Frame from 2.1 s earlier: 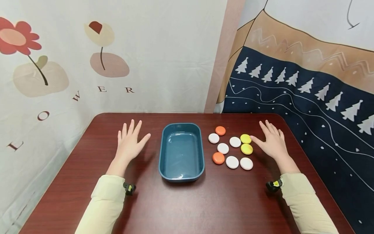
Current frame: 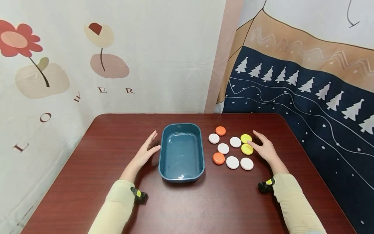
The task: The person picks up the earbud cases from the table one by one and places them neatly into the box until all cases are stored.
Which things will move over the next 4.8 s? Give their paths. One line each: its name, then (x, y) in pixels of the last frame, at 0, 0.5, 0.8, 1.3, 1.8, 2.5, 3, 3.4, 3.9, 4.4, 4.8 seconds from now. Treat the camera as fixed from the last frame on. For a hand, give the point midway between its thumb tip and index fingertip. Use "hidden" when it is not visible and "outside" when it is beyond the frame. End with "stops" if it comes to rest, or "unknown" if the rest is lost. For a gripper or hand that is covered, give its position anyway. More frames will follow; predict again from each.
right hand: (247, 136) (245, 136) (245, 136) (243, 136) (242, 136) (242, 137) (242, 136) (242, 137) (241, 136) (240, 136) (236, 135)

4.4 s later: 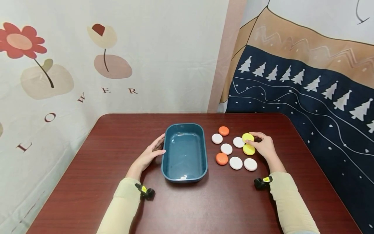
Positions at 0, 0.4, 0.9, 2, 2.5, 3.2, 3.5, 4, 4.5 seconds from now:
round yellow earbud case: (248, 138) (245, 137) (239, 137) (220, 141) (213, 143) (202, 148) (198, 151) (194, 155) (190, 158)
right hand: (243, 136) (240, 135) (234, 136) (215, 140) (208, 142) (196, 147) (192, 150) (187, 155) (184, 159)

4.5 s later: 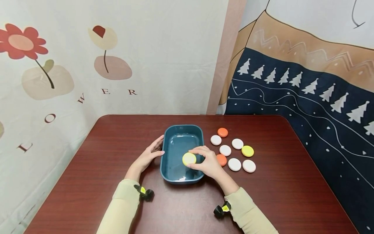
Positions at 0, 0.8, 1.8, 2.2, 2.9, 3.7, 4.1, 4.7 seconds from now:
right hand: (183, 159) (181, 161) (185, 157) (190, 153) (201, 146) (214, 140) (219, 138) (228, 137)

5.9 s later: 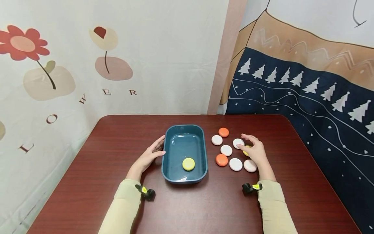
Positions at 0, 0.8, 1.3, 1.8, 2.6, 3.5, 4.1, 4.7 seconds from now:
right hand: (235, 140) (235, 141) (234, 141) (234, 142) (235, 142) (235, 142) (232, 141) (227, 139)

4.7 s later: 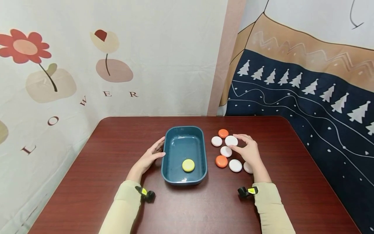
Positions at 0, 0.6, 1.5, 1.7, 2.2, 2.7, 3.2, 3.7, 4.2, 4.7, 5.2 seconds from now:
round white earbud case: (231, 141) (226, 141) (210, 147) (206, 150) (195, 157) (188, 163) (183, 165) (179, 167) (177, 169) (182, 175) (182, 175)
right hand: (227, 140) (221, 140) (205, 147) (201, 150) (190, 158) (183, 164) (178, 166) (174, 167) stops

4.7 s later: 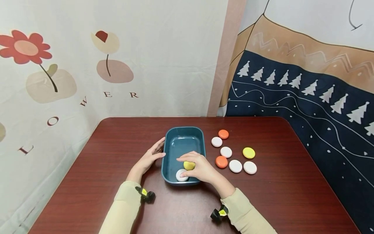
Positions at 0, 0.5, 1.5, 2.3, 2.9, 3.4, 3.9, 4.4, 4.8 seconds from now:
right hand: (173, 168) (173, 167) (185, 159) (200, 148) (210, 146) (215, 146) (219, 148) stops

